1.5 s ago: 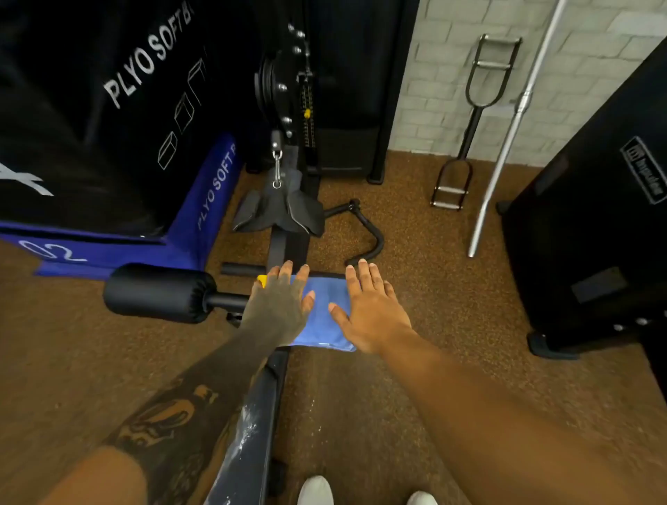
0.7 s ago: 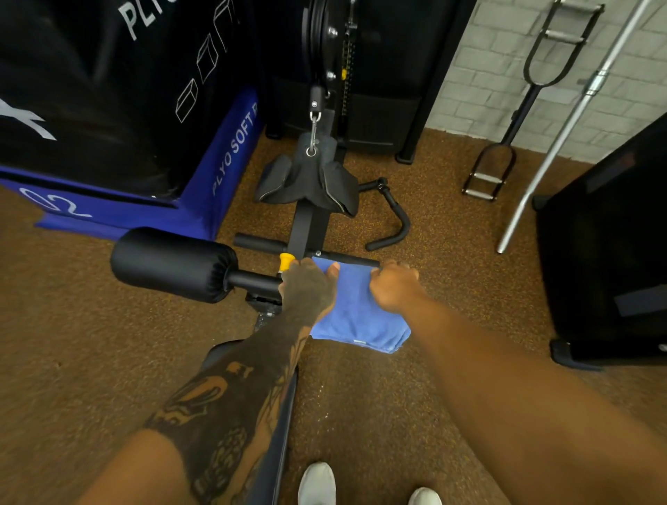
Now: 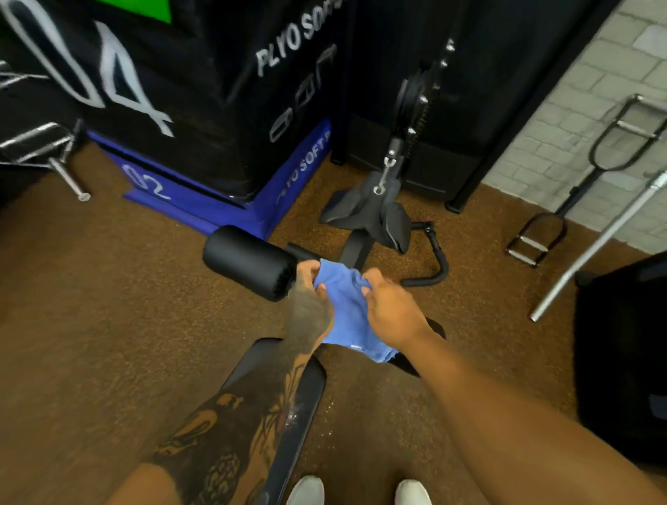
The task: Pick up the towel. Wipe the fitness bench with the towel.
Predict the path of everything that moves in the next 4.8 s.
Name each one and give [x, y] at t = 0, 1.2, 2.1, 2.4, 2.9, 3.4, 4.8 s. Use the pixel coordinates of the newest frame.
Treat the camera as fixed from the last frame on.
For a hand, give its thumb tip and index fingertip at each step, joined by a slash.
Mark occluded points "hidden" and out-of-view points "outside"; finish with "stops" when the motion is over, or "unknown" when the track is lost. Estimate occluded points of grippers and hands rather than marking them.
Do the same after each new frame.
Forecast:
blue towel: [350, 310] [269, 399] [270, 384] [270, 416] [283, 417] [265, 414] [235, 440]
left hand: [318, 288]/[313, 266] [233, 432]/[219, 417] [216, 465]/[178, 459] [216, 466]/[181, 458] [208, 477]/[176, 467] [209, 480]/[176, 468] [193, 498]/[166, 481]
right hand: [363, 291]/[364, 291] [248, 376]/[249, 365] [250, 396]/[238, 376] [258, 438]/[245, 406] [268, 440]/[252, 409] [250, 426]/[237, 409] [222, 457]/[206, 440]

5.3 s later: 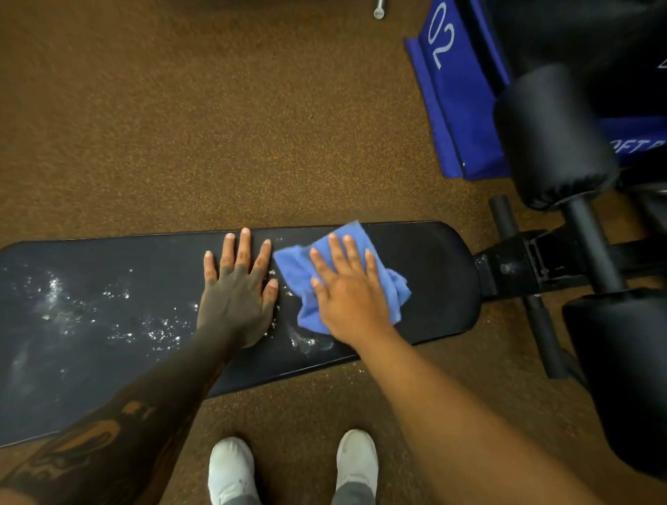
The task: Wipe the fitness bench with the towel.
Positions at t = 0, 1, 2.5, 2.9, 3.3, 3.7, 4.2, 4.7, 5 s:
blue towel: [340, 279] [334, 295] [355, 264] [330, 285] [319, 282] [268, 263] [277, 278] [296, 332] [249, 319]
left hand: [274, 279]/[264, 241] [266, 276]/[258, 241] [270, 277]/[258, 241] [302, 268]/[283, 231] [348, 299]/[334, 257] [283, 276]/[279, 239] [301, 277]/[291, 239] [320, 333]/[319, 289] [274, 318]/[269, 278]
right hand: [317, 278]/[318, 247] [317, 288]/[318, 256] [334, 259]/[341, 229] [365, 240]/[369, 209] [377, 251]/[376, 222] [336, 273]/[340, 242] [361, 263]/[368, 233] stops

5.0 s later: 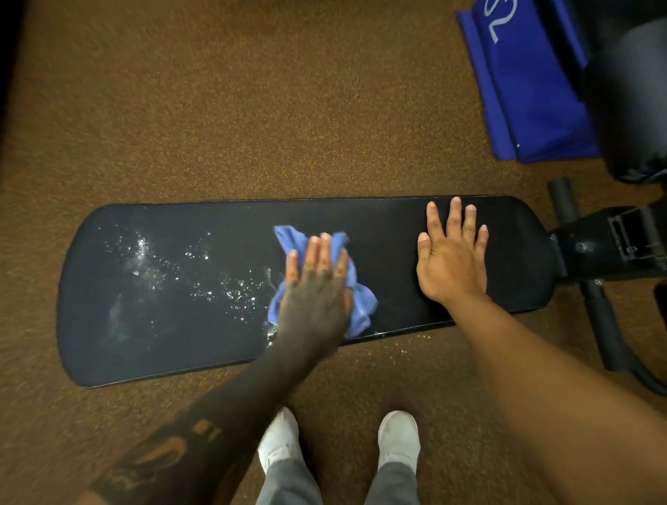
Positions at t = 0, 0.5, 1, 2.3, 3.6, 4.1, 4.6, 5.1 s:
blue towel: [321, 284] [352, 307] [350, 296] [279, 258] [294, 274] [295, 301] [288, 311] [262, 312]
left hand: [345, 284]/[339, 246] [389, 316]/[387, 277] [382, 300]/[376, 261] [317, 254]/[298, 216] [318, 267]/[308, 229] [322, 296]/[311, 257] [322, 314]/[311, 271] [292, 312]/[281, 269]
right hand: [426, 235]/[437, 205] [426, 236]/[436, 205] [420, 238]/[436, 205] [360, 253]/[385, 212] [361, 252]/[385, 213] [361, 252]/[385, 211] [347, 257]/[358, 220] [343, 258]/[347, 225]

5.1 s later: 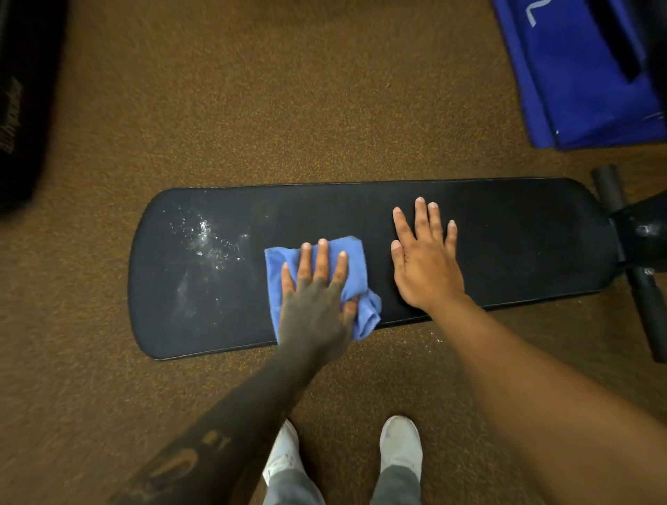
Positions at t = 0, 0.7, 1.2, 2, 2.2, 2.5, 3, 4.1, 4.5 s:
blue towel: [321, 291] [289, 253] [280, 232] [269, 232] [272, 250] [250, 212] [242, 211] [184, 217] [219, 217]
left hand: [351, 292]/[338, 250] [315, 246]/[305, 211] [307, 241]/[286, 204] [193, 285]/[163, 261] [188, 287]/[163, 262] [187, 287]/[159, 263] [181, 287]/[154, 264] [147, 290]/[128, 272] [137, 294]/[123, 273]
right hand: [398, 239]/[401, 207] [398, 241]/[402, 209] [394, 235]/[403, 204] [241, 234]/[239, 200] [251, 247]/[245, 217] [227, 201]/[233, 172] [211, 200]/[214, 173] [159, 212]/[155, 185] [202, 212]/[197, 183]

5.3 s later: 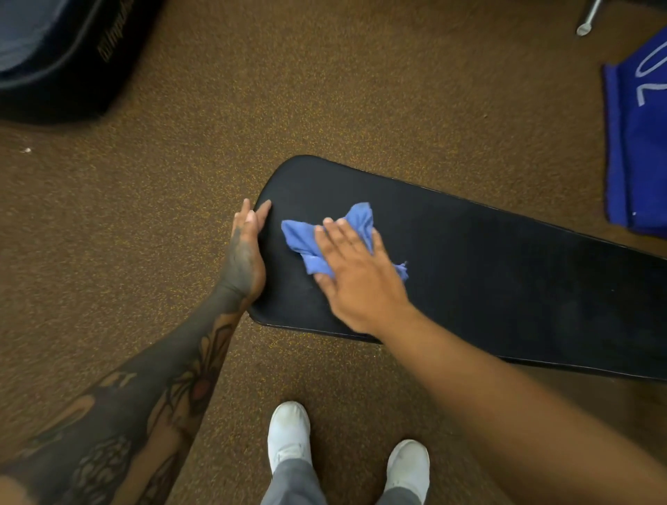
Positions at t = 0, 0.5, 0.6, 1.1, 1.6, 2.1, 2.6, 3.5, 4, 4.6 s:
blue towel: [342, 248] [313, 287] [347, 272] [332, 285] [339, 294] [321, 298] [367, 278] [410, 243] [395, 253] [423, 244]
left hand: [256, 212]/[268, 198] [224, 204]/[274, 203] [226, 204]/[272, 203] [223, 204]/[272, 202] [234, 207]/[269, 202] [238, 204]/[277, 203] [291, 237]/[274, 201] [307, 243]/[292, 204] [367, 225]/[345, 216] [418, 239]/[412, 181]
right hand: [321, 268]/[326, 224] [304, 309]/[293, 273] [335, 293]/[326, 261] [336, 293]/[320, 265] [331, 315]/[315, 284] [327, 312]/[305, 286] [351, 305]/[337, 274] [388, 250]/[387, 222] [413, 227]/[431, 212] [430, 218]/[432, 202]

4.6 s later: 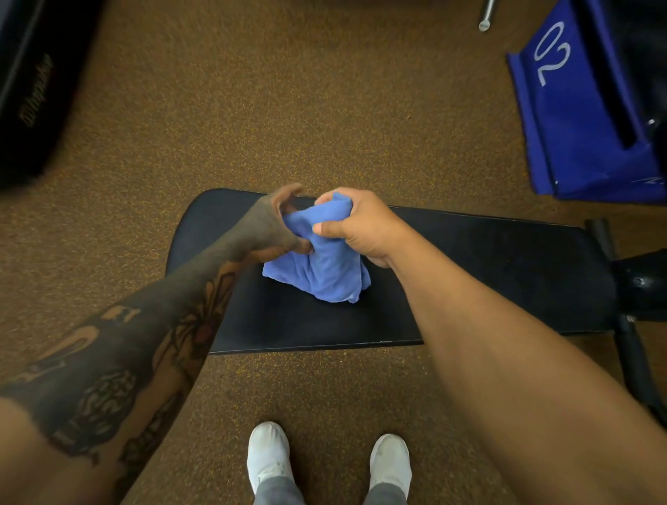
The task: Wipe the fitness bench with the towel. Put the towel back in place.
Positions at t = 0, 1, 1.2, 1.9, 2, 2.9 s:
blue towel: [321, 253] outside hidden outside outside outside
left hand: [314, 249]/[307, 198] outside outside outside outside outside

